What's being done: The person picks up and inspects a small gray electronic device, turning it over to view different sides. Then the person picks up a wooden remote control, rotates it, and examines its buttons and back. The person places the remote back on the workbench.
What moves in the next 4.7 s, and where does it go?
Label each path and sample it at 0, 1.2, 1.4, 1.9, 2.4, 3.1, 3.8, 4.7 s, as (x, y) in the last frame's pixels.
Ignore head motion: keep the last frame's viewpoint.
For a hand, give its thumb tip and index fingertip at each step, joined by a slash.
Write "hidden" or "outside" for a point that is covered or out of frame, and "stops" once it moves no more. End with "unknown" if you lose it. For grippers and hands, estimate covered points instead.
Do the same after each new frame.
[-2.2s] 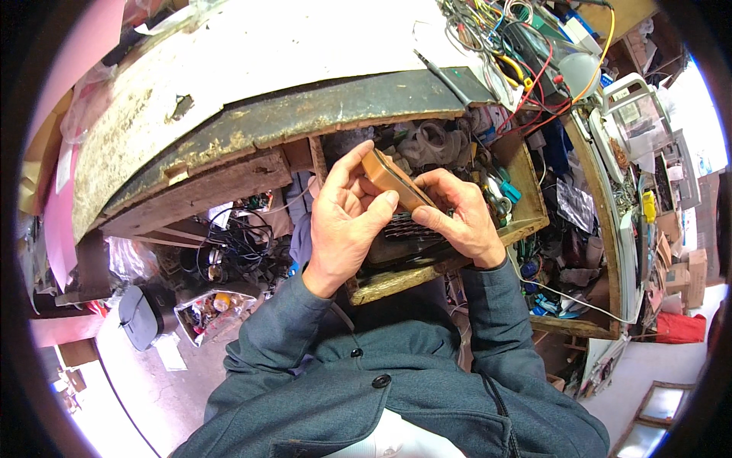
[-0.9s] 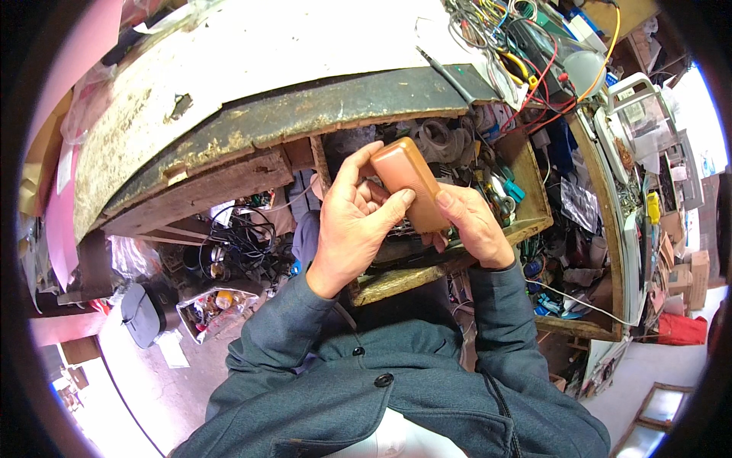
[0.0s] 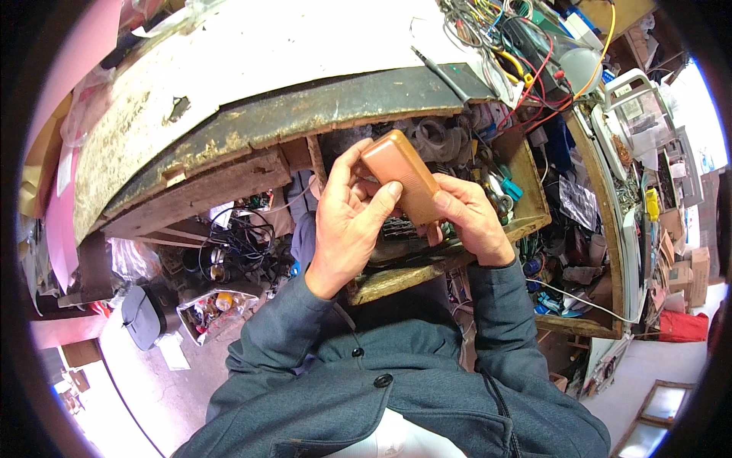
small wood-colored portable radio with keypad: (404, 177) (405, 186) (406, 186) (413, 191) (409, 196) (411, 202) stops
left hand: (396, 187)/(375, 142) (398, 211)/(375, 146) (396, 210)/(376, 150) (412, 220)/(393, 162) (419, 226)/(400, 167) (419, 226)/(405, 174) (420, 228)/(407, 180) (424, 230)/(413, 182)
right hand: (435, 194)/(413, 193) (422, 215)/(441, 164) (422, 214)/(441, 164) (419, 214)/(428, 170) (420, 222)/(430, 178) (434, 223)/(424, 180) (433, 228)/(412, 182) (436, 224)/(416, 174)

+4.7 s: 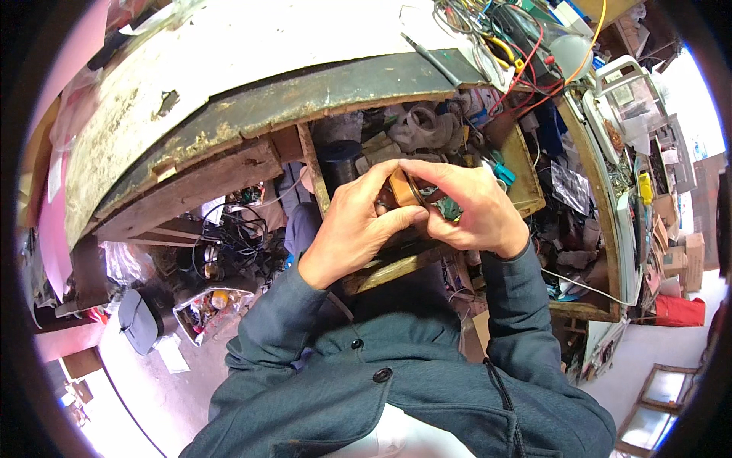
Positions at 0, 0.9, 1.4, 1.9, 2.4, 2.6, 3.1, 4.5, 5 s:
left hand: (419, 216)/(406, 168) (390, 178)/(383, 147) (378, 170)/(378, 147) (368, 172)/(365, 141) (399, 194)/(373, 140) (403, 196)/(373, 141) (402, 206)/(378, 147) (400, 211)/(396, 174) (397, 204)/(392, 170)
right hand: (431, 208)/(410, 159) (437, 206)/(414, 164) (438, 202)/(428, 155) (440, 201)/(433, 161) (436, 204)/(441, 152) (434, 205)/(438, 154) (436, 193)/(432, 155) (434, 200)/(436, 169) (434, 201)/(433, 169)

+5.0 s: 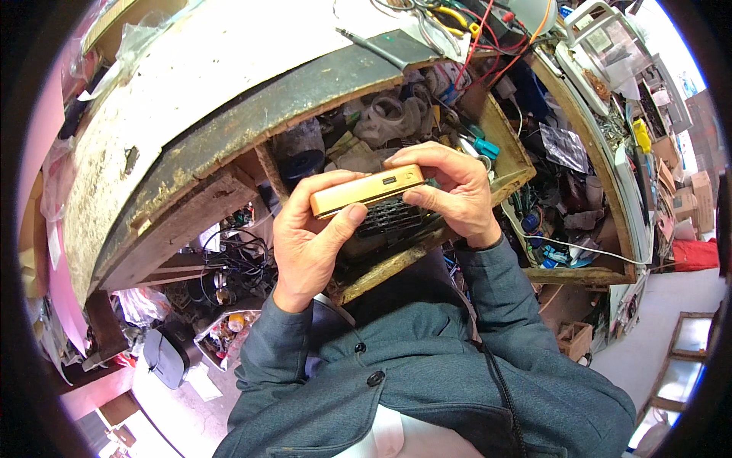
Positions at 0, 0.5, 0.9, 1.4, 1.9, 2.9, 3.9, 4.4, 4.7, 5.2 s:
small wood-colored portable radio with keypad: (367, 190) (372, 197) (371, 197) (359, 199) (356, 197) (348, 188) (408, 197) (404, 182) (394, 181) (393, 188)
left hand: (362, 210)/(352, 175) (374, 221)/(363, 184) (373, 219)/(362, 185) (358, 215)/(349, 183) (350, 213)/(341, 180) (336, 197)/(326, 170) (390, 230)/(378, 187) (398, 204)/(389, 190) (387, 199)/(388, 207) (391, 204)/(388, 214)
right hand: (405, 197)/(398, 163) (411, 185)/(396, 171) (414, 186)/(394, 173) (404, 190)/(384, 177) (399, 192)/(385, 180) (387, 200)/(374, 181) (460, 204)/(429, 162) (426, 175)/(413, 150) (416, 172)/(403, 150) (415, 168)/(403, 162)

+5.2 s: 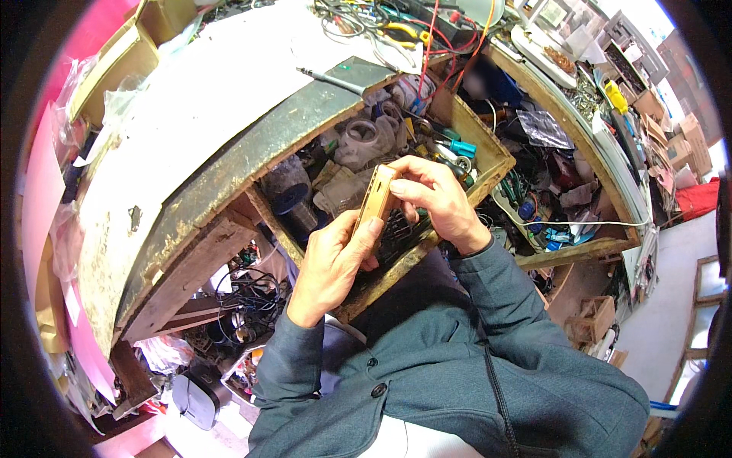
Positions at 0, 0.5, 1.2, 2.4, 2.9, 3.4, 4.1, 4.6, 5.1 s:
small wood-colored portable radio with keypad: (376, 206) (380, 219) (382, 222) (378, 215) (380, 215) (380, 214) (381, 215) (382, 212) (380, 203)
left hand: (376, 221)/(377, 231) (371, 221)/(377, 243) (366, 225)/(378, 232) (383, 228)/(376, 208) (386, 231)/(371, 208) (388, 231)/(371, 208) (387, 232)/(372, 206) (391, 239)/(363, 206) (387, 239)/(360, 194)
right hand: (392, 184)/(382, 180) (387, 190)/(385, 185) (383, 189)/(381, 186) (382, 194)/(372, 182) (384, 194)/(372, 181) (385, 201)/(371, 181) (385, 196)/(373, 178) (396, 191)/(379, 174) (406, 181)/(385, 158)

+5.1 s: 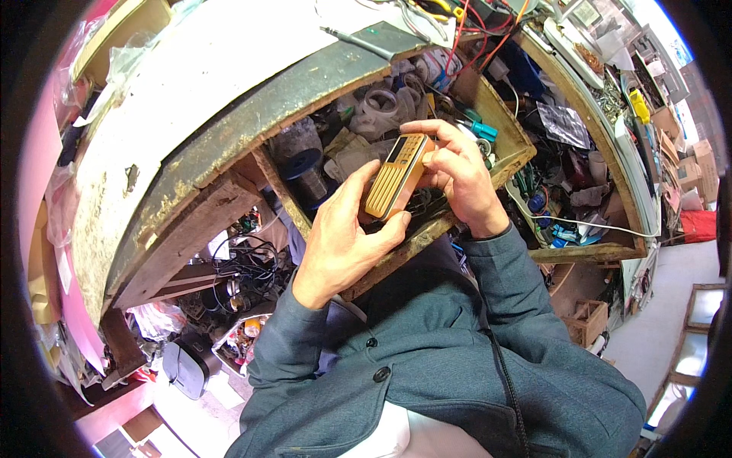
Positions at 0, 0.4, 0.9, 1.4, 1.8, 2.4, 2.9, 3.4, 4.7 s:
small wood-colored portable radio with keypad: (397, 176) (389, 172) (391, 174) (386, 167) (385, 164) (393, 161) (391, 160) (383, 162) (387, 147)
left hand: (401, 215)/(375, 165) (384, 203)/(368, 166) (353, 176)/(372, 167) (389, 197)/(367, 165) (368, 183)/(370, 171) (354, 173)/(370, 183) (344, 173)/(373, 179) (343, 178)/(375, 177) (337, 146)/(362, 145)
right hand: (427, 156)/(406, 130) (416, 149)/(402, 133) (422, 138)/(410, 133) (435, 134)/(413, 126) (439, 145)/(416, 125) (441, 149)/(417, 126) (439, 140)/(415, 129) (428, 135)/(406, 139) (446, 140)/(421, 115)

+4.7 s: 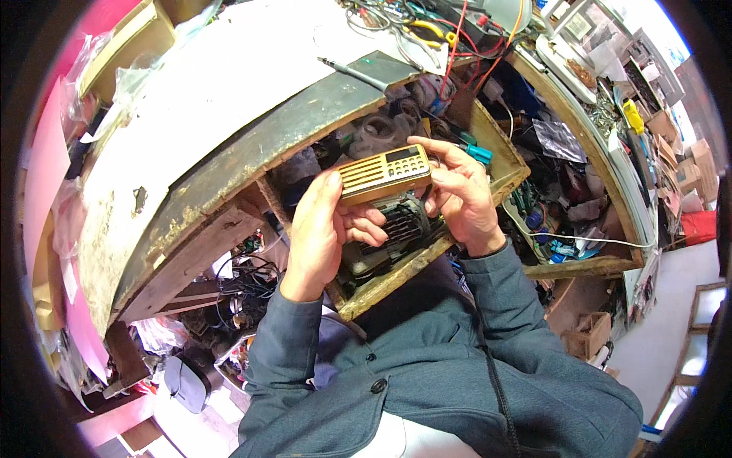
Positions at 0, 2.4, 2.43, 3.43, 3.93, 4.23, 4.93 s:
small wood-colored portable radio with keypad: (382, 174) (381, 201) (381, 202) (380, 197) (377, 199) (375, 198) (364, 192)
left hand: (335, 175)/(359, 172) (397, 228)/(379, 178) (397, 228)/(379, 178) (399, 223)/(369, 167) (398, 228)/(365, 166) (400, 231)/(352, 160) (395, 231)/(316, 152)
right hand: (438, 167)/(415, 142) (385, 228)/(387, 173) (385, 228)/(387, 173) (402, 211)/(391, 168) (404, 210)/(391, 172) (405, 206)/(392, 175) (402, 204)/(396, 179)

